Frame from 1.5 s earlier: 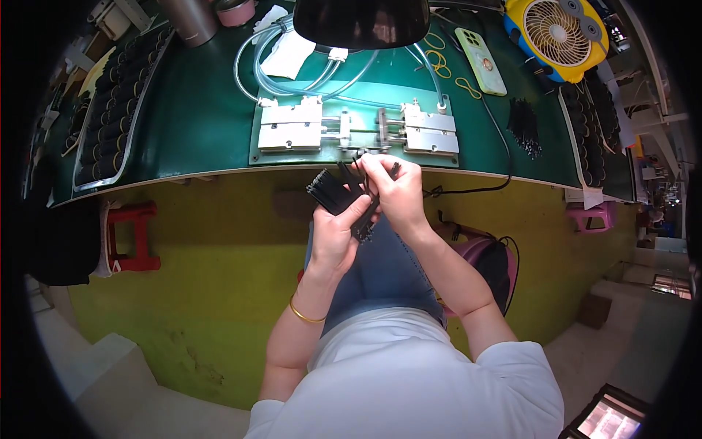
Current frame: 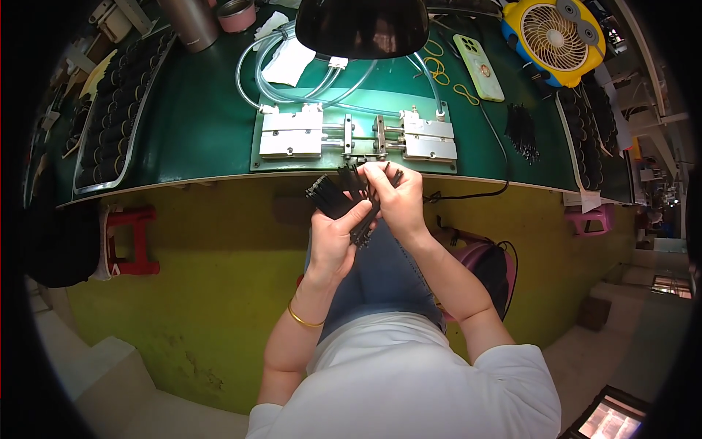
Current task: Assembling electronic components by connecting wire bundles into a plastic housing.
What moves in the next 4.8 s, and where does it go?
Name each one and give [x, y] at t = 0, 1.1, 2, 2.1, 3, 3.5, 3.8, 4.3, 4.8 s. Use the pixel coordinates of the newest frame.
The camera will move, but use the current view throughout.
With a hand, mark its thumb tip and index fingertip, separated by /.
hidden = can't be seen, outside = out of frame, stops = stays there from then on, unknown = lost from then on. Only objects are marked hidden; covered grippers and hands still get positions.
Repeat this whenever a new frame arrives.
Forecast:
bundle of black wires: [343, 205] [341, 201] [344, 204] [344, 206] [369, 196] [364, 194] [366, 200] [346, 205] [341, 203]
right hand: [370, 165]/[359, 175] [363, 162]/[355, 177] [366, 164]/[358, 175] [365, 167]/[358, 179] [392, 158]/[385, 170] [387, 155]/[382, 171] [384, 161]/[377, 168] [367, 167]/[359, 179] [366, 163]/[356, 177]

